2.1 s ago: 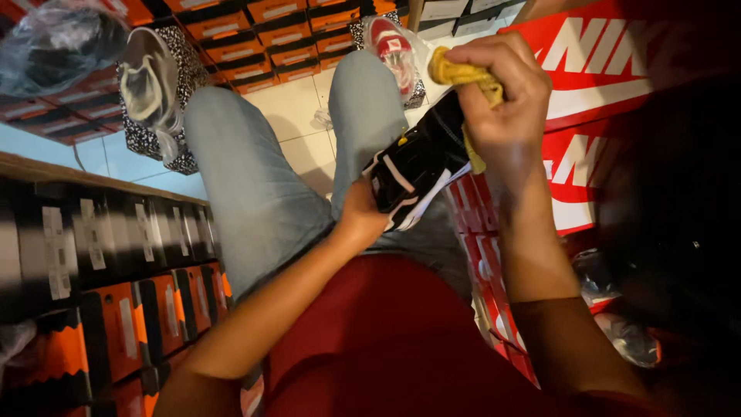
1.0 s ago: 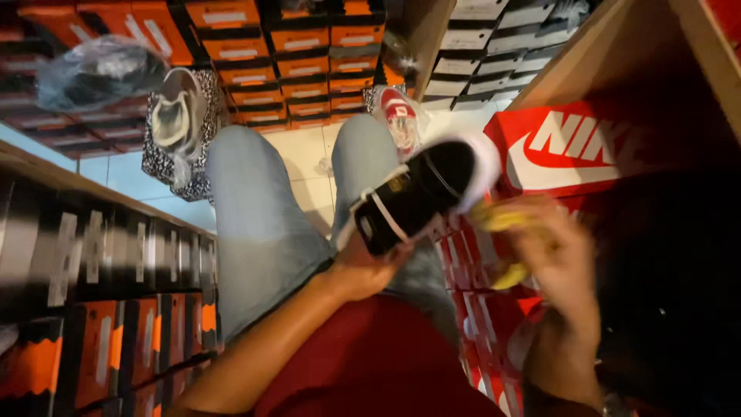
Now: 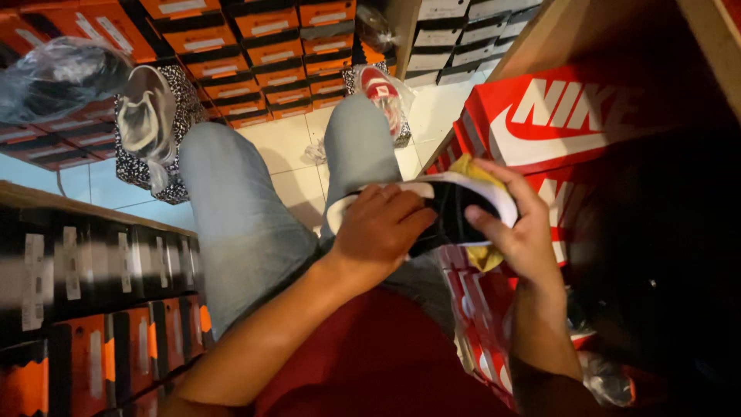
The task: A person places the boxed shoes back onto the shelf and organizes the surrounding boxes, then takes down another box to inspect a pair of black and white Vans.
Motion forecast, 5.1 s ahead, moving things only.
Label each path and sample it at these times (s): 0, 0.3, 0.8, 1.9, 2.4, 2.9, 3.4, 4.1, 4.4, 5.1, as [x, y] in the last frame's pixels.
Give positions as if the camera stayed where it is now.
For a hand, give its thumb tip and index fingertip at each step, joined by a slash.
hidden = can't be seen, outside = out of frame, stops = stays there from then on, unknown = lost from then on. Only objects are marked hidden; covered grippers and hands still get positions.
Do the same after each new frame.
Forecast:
black and white Vans sneaker: [438, 214] [428, 215] [427, 213] [421, 231] [416, 242] [409, 287] [420, 228] [422, 198] [419, 203] [368, 187]
yellow cloth: [477, 180] [471, 176] [467, 173] [449, 188] [436, 201] [433, 252] [465, 198] [486, 217] [488, 211] [387, 93]
left hand: [432, 227]/[437, 219] [400, 217]/[409, 216] [403, 224]/[401, 220] [384, 214]/[401, 200] [374, 245]/[398, 208] [383, 289]/[392, 244] [411, 300]/[397, 188] [404, 233]/[401, 185] [395, 255]/[378, 192] [385, 233]/[369, 253]
right hand: [465, 223]/[479, 171] [463, 219]/[476, 168] [458, 225]/[470, 174] [432, 246]/[439, 200] [432, 257]/[434, 211] [421, 313]/[414, 266] [443, 223]/[442, 183] [448, 144]/[432, 138] [451, 139]/[440, 137] [387, 126]/[374, 106]

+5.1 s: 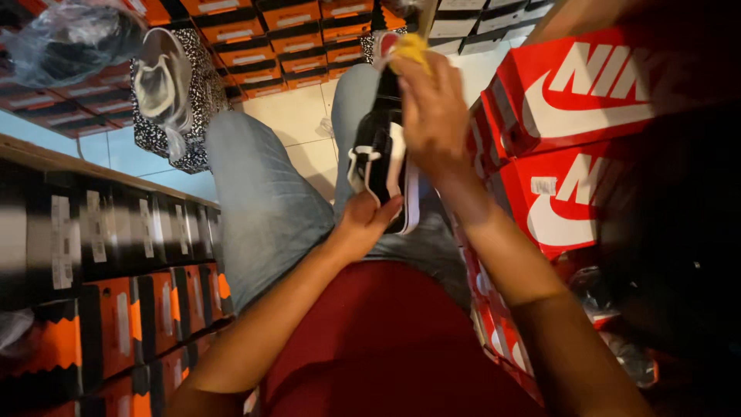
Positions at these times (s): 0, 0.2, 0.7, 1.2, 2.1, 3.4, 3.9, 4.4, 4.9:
black and white Vans sneaker: [384, 156] [396, 151] [366, 139] [374, 138] [374, 143] [409, 171] [415, 161] [413, 144] [365, 117]
yellow cloth: [410, 52] [439, 63] [393, 169] [397, 72] [395, 155] [427, 118] [432, 81] [471, 107] [387, 132]
left hand: [401, 205]/[384, 225] [408, 214]/[398, 195] [377, 167]/[376, 203] [381, 175]/[376, 207] [372, 169]/[372, 203] [399, 139]/[405, 153] [385, 116]/[426, 114] [368, 93]/[406, 136] [338, 72]/[355, 89]
right hand: [408, 89]/[396, 67] [436, 104]/[429, 78] [411, 206]/[385, 190] [402, 92]/[388, 82] [407, 187]/[392, 175] [414, 193]/[408, 121] [419, 122]/[429, 49] [497, 155]/[489, 157] [406, 155]/[387, 147]

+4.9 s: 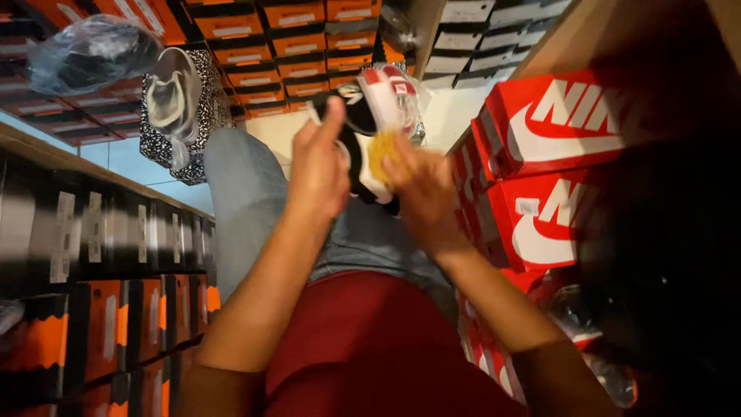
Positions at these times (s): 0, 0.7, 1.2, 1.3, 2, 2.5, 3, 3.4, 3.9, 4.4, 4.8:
black and white Vans sneaker: [365, 139] [340, 137] [346, 138] [340, 133] [352, 126] [331, 140] [331, 174] [355, 201] [350, 211] [350, 205] [305, 165]
yellow cloth: [383, 154] [366, 129] [349, 114] [350, 123] [384, 117] [398, 153] [439, 208] [364, 212] [363, 146] [343, 126] [376, 225]
left hand: [343, 99]/[357, 115] [318, 95]/[325, 101] [331, 96]/[336, 97] [329, 99]/[335, 103] [333, 103]/[332, 97] [289, 117]/[298, 125] [285, 134]/[318, 137] [324, 156]/[336, 153] [323, 166]/[332, 155] [313, 153]/[325, 151] [268, 129]/[273, 131]
right hand: [400, 175]/[383, 167] [381, 155]/[362, 136] [364, 138]/[344, 119] [359, 150]/[336, 140] [394, 168]/[367, 140] [408, 180]/[384, 171] [459, 218]/[439, 212] [399, 251]/[362, 243] [387, 185]/[350, 167] [371, 175]/[342, 144] [415, 207]/[420, 184]

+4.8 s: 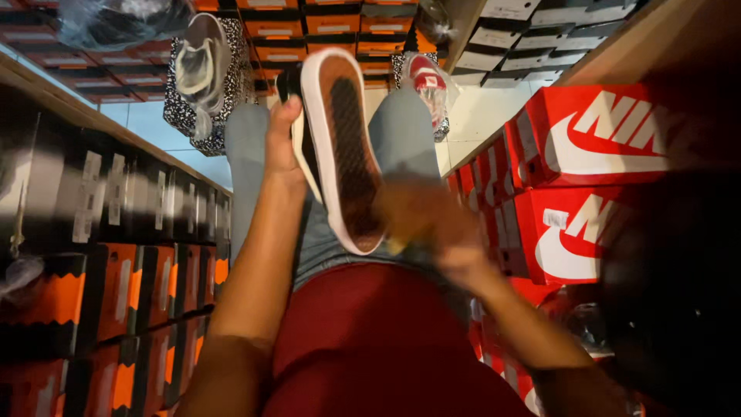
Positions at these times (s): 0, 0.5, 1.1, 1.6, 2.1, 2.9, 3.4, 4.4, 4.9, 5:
black and white Vans sneaker: [336, 151] [438, 129] [304, 73] [335, 124] [359, 114] [319, 63] [365, 93] [420, 123] [436, 43] [467, 65]
yellow cloth: [399, 220] [451, 182] [377, 163] [391, 156] [409, 158] [401, 206] [539, 212] [565, 257] stops
left hand: [304, 110]/[308, 113] [451, 140]/[394, 59] [292, 99]/[240, 68] [307, 116]/[341, 112] [345, 147]/[320, 84] [323, 145]/[272, 85] [377, 203]/[338, 139] [383, 167]/[400, 152] [391, 63]/[402, 2] outside
right hand: [441, 207]/[449, 184] [471, 132]/[463, 108] [391, 196]/[376, 161] [397, 182]/[386, 175] [421, 173]/[409, 163] [441, 219]/[413, 220] [557, 244]/[546, 214] [437, 209]/[487, 106] [496, 87]/[476, 83] [525, 78]/[528, 74]

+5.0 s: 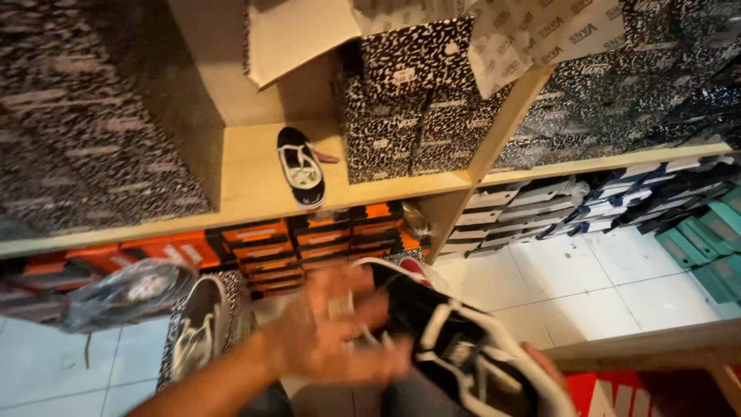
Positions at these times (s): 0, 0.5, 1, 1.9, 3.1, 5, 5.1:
black and white Vans sneaker: [457, 347] [467, 353] [514, 381] outside outside outside outside
black and white patterned shoebox: [353, 32] [356, 24] [321, 78] outside outside outside outside
Vans printed tissue paper: [533, 35] [533, 35] [417, 53] [275, 400] outside outside outside
left hand: [403, 369]/[396, 342] [405, 73]/[407, 21] [340, 115]/[356, 118] outside outside [335, 396]/[344, 342] [316, 389]/[332, 360]
right hand: [517, 376]/[517, 356] [534, 388]/[529, 361] outside/[583, 395] outside outside outside outside

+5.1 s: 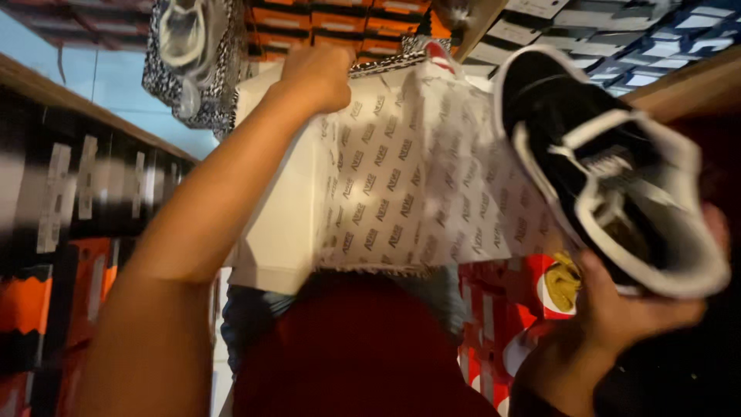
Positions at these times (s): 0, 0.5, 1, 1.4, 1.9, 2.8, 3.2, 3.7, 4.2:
black and white Vans sneaker: [602, 174] [517, 143] [451, 145] [429, 153] [386, 144] [325, 193] [327, 199] [310, 143] [293, 124]
black and white patterned shoebox: [330, 174] [308, 175] [296, 173] [298, 175] [285, 172] [285, 172] [285, 172] [285, 172] [266, 139]
Vans printed tissue paper: [428, 171] [399, 170] [427, 170] stops
left hand: [332, 94]/[352, 75] [312, 84]/[321, 72] [333, 47]/[328, 43] [325, 27]/[319, 13] [354, 60]/[322, 15] [353, 144]/[331, 111] [351, 141]/[338, 90] [358, 232]/[354, 192] [354, 208]/[343, 177]
right hand: [604, 263]/[712, 228] [520, 217]/[609, 161] [527, 215]/[538, 190] [445, 236]/[516, 174] [402, 247]/[457, 187] [356, 268]/[348, 255] [359, 274]/[343, 251] [356, 261]/[335, 246] outside

